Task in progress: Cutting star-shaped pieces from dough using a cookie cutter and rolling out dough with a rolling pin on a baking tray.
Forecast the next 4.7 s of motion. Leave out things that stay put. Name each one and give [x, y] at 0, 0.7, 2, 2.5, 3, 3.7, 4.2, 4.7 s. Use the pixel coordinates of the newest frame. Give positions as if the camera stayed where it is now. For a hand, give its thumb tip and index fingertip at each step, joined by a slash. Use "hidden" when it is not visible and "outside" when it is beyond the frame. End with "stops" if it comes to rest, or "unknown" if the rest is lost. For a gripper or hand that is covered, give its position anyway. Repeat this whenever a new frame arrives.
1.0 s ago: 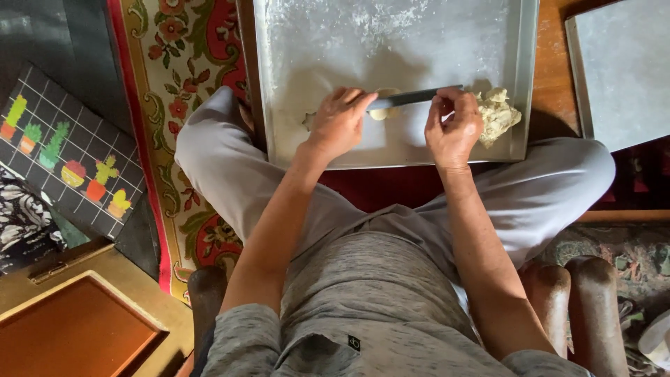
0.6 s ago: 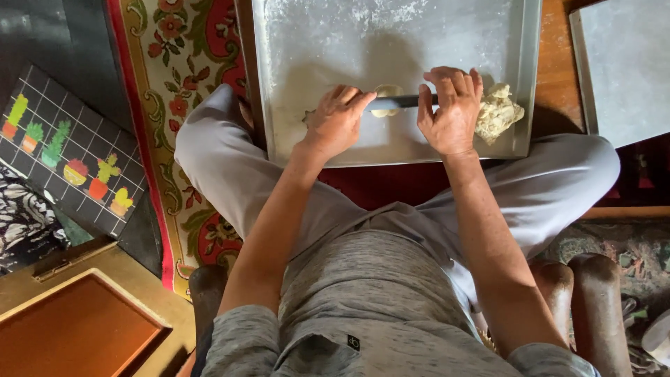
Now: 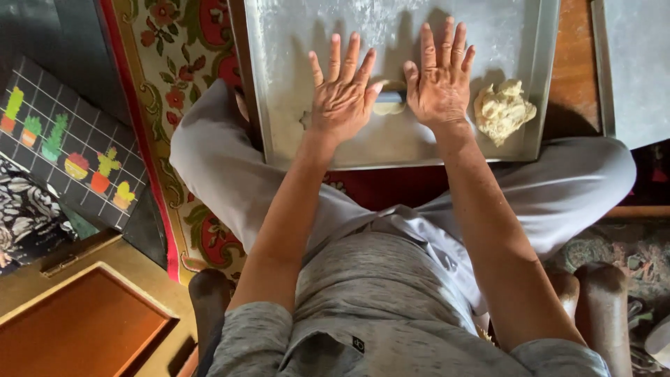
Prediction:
dark grey rolling pin: [390, 97] [390, 89] [389, 119] [389, 95] [391, 72] [387, 100] [386, 120] [387, 114]
left hand: [382, 83]/[376, 47] [377, 73]/[374, 37] [377, 118]/[364, 82] [380, 75]/[371, 39] [374, 33]/outside [374, 84]/[368, 49] [371, 120]/[361, 85] [375, 104]/[367, 69]
right hand: [408, 61]/[428, 22] [404, 56]/[420, 16] [402, 108]/[417, 69] [402, 65]/[420, 23] [405, 24]/outside [401, 78]/[416, 38] [398, 114]/[410, 75] [399, 100]/[416, 60]

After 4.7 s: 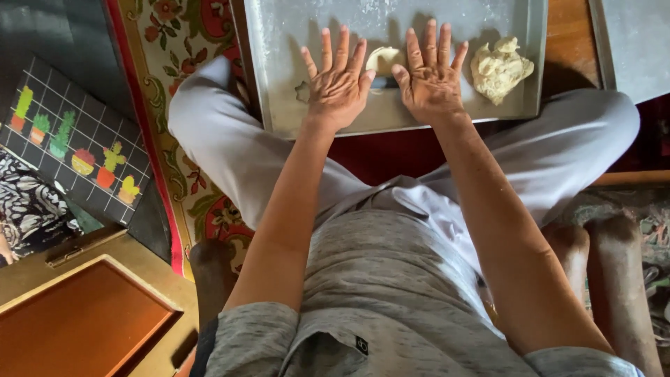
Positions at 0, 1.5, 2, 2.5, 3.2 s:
dark grey rolling pin: [384, 83] hidden outside outside [365, 40]
small flat dough piece: [384, 64] [384, 64] [381, 54] [370, 42] [372, 20]

